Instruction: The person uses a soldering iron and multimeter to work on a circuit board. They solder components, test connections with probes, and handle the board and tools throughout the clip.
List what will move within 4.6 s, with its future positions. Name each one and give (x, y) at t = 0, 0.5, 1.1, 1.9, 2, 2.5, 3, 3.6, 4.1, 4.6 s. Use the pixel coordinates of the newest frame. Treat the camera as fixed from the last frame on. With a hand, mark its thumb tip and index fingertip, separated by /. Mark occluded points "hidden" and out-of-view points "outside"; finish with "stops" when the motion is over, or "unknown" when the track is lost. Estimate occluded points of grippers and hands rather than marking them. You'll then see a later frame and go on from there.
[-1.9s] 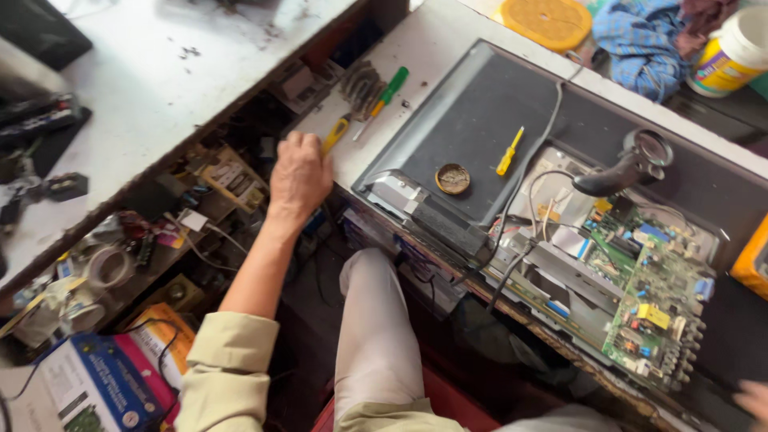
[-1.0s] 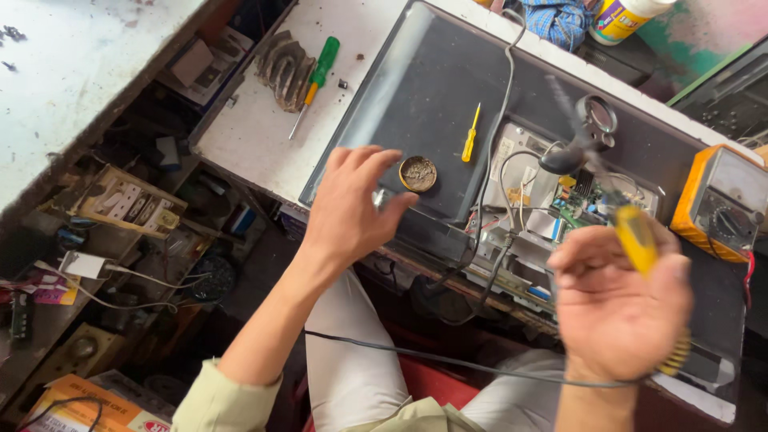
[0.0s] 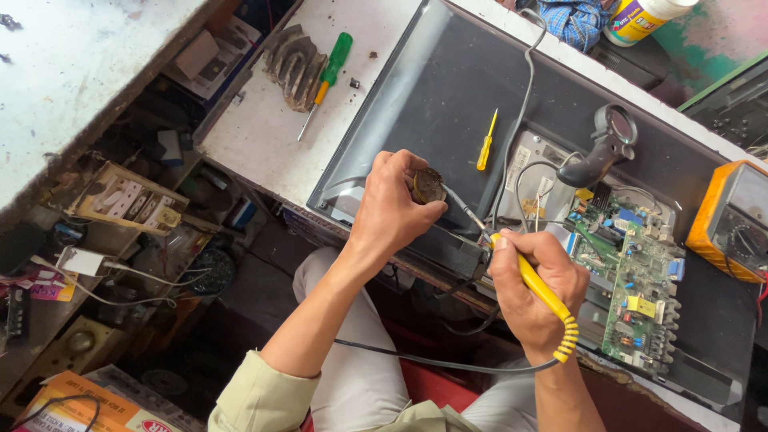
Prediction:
yellow soldering iron: (514, 257) (514, 251) outside outside outside outside outside outside outside outside
green circuit board with yellow transformer: (646, 298) (646, 298) (646, 298) (646, 298) (646, 298) (665, 300) (656, 281) (643, 265) (647, 257) (645, 254)
left hand: (440, 205)/(422, 168) (437, 201)/(417, 170) (496, 226)/(469, 171) outside/(739, 310) outside/(738, 306) outside outside (743, 330)/outside (724, 309)/(764, 245) (716, 301)/(751, 235)
right hand: (504, 240)/(506, 239) (512, 244)/(514, 236) outside outside outside outside outside outside outside outside

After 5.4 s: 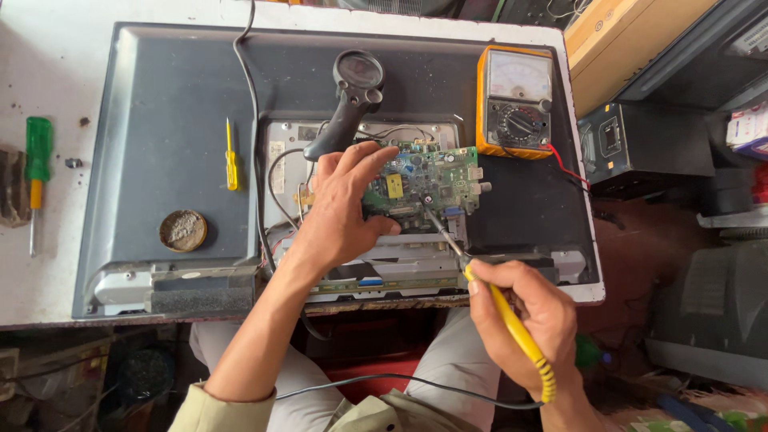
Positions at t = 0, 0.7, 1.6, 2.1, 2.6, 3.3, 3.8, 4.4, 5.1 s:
yellow soldering iron: (480, 278) (502, 307) (509, 308) (504, 305) stops
green circuit board with yellow transformer: (419, 184) (457, 197) (467, 195) stops
left hand: (392, 237)/(395, 154) (427, 228)/(435, 169) (438, 228)/(445, 167) (433, 226)/(440, 166) stops
right hand: (476, 285)/(474, 267) (494, 313)/(502, 295) (497, 314)/(509, 302) (493, 313)/(503, 302) stops

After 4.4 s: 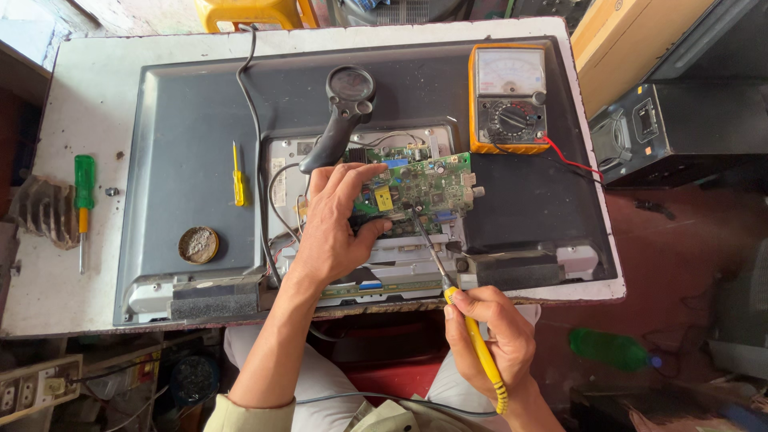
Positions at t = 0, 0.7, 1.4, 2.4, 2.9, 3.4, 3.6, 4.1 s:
yellow soldering iron: (457, 301) (454, 300) (454, 302) (454, 303) (453, 303) (458, 285) (452, 276) (454, 247)
green circuit board with yellow transformer: (408, 192) (405, 191) (405, 192) (406, 193) (406, 193) (426, 180) (419, 179) (414, 183)
left hand: (387, 226)/(382, 166) (384, 226)/(379, 165) (383, 227)/(378, 167) (384, 227)/(380, 166) (384, 227)/(380, 166) (389, 223)/(380, 164) (385, 221)/(371, 162) (246, 172)/(232, 148)
right hand: (450, 308)/(456, 299) (448, 307)/(454, 297) (447, 308)/(453, 299) (447, 309)/(453, 300) (447, 310)/(453, 301) (452, 289)/(457, 280) (446, 279)/(450, 272) (449, 249)/(447, 245)

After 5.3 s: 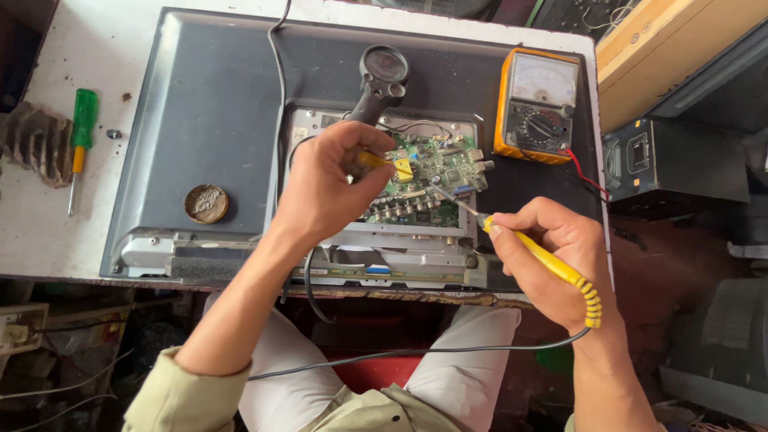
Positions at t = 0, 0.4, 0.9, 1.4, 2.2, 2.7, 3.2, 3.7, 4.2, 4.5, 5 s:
yellow soldering iron: (499, 232) (505, 234) (508, 232) (508, 231) (510, 227) (503, 227) (492, 240) (486, 249) stops
small yellow screwdriver: (379, 163) (414, 140) (428, 131) (425, 128) (433, 129) (427, 133) (423, 130) (437, 132) (450, 138) (445, 142) (448, 144)
left hand: (387, 167)/(385, 147) (422, 152)/(429, 134) (439, 125)/(438, 91) (432, 114)/(429, 80) (445, 120)/(440, 93) (437, 121)/(434, 103) (432, 121)/(433, 101) (442, 129)/(449, 101) (459, 133)/(473, 104) (460, 134)/(467, 104) (460, 141)/(469, 114)
right hand: (496, 233)/(497, 234) (499, 235)/(500, 237) (500, 236)/(501, 237) (503, 235)/(503, 235) (503, 233)/(502, 231) (498, 234)/(498, 233) (486, 240)/(485, 238) (474, 251)/(477, 255) stops

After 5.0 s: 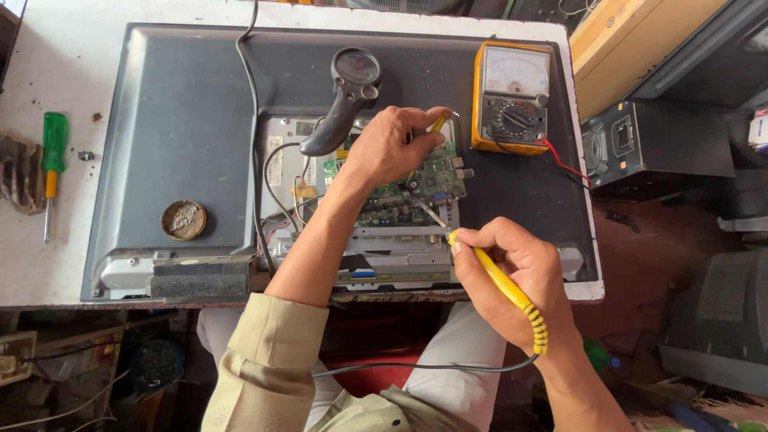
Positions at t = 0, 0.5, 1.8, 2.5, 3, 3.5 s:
yellow soldering iron: (466, 246) (464, 249) (460, 251) (462, 250) (513, 284) (568, 430)
small yellow screwdriver: (428, 142) (434, 146) (435, 145) (432, 139) (424, 131) (363, 317)
left hand: (440, 139)/(446, 111) (441, 149)/(443, 140) (442, 147)/(442, 137) (433, 146)/(421, 149) (429, 127)/(430, 127) (358, 352)/(368, 327)
right hand: (457, 250)/(459, 252) (453, 255)/(457, 258) (450, 257)/(455, 261) (451, 252)/(453, 254) (518, 294)/(517, 287) (620, 429)/(605, 419)

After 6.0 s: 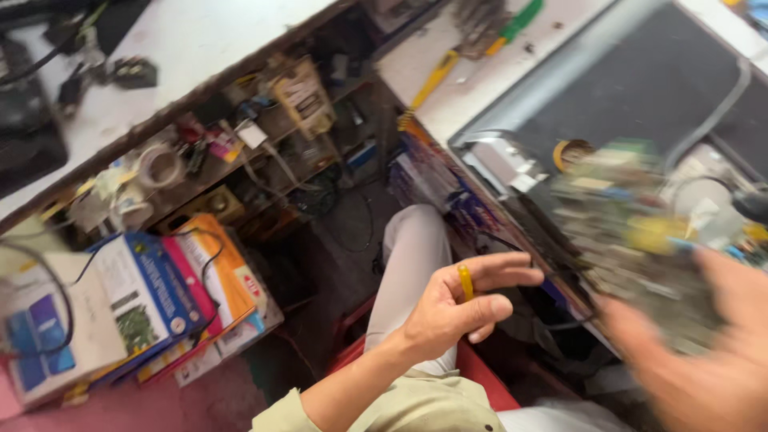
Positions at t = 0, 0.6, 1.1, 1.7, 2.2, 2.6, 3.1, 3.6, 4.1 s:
yellow soldering iron: (442, 72) (442, 72) (442, 72) (442, 72) (442, 72) (442, 72) (413, 98) outside (633, 270)
green circuit board with yellow transformer: (636, 240) (340, 89) hidden hidden hidden hidden hidden hidden hidden
small yellow screwdriver: (466, 283) (307, 130) hidden hidden hidden (323, 105) (336, 203) (408, 248) (559, 146)
left hand: (499, 305)/(519, 260) (334, 112)/(332, 91) outside outside outside (341, 88)/(350, 94) (355, 198)/(353, 168) (427, 260)/(441, 257) (563, 186)/(563, 140)
right hand: (597, 279)/(688, 233) (348, 157)/(377, 109) (466, 310)/(461, 301) (484, 343)/(481, 333) (476, 333)/(477, 318) (443, 211)/(436, 163) (377, 124)/(402, 124) outside (634, 253)/(647, 241)

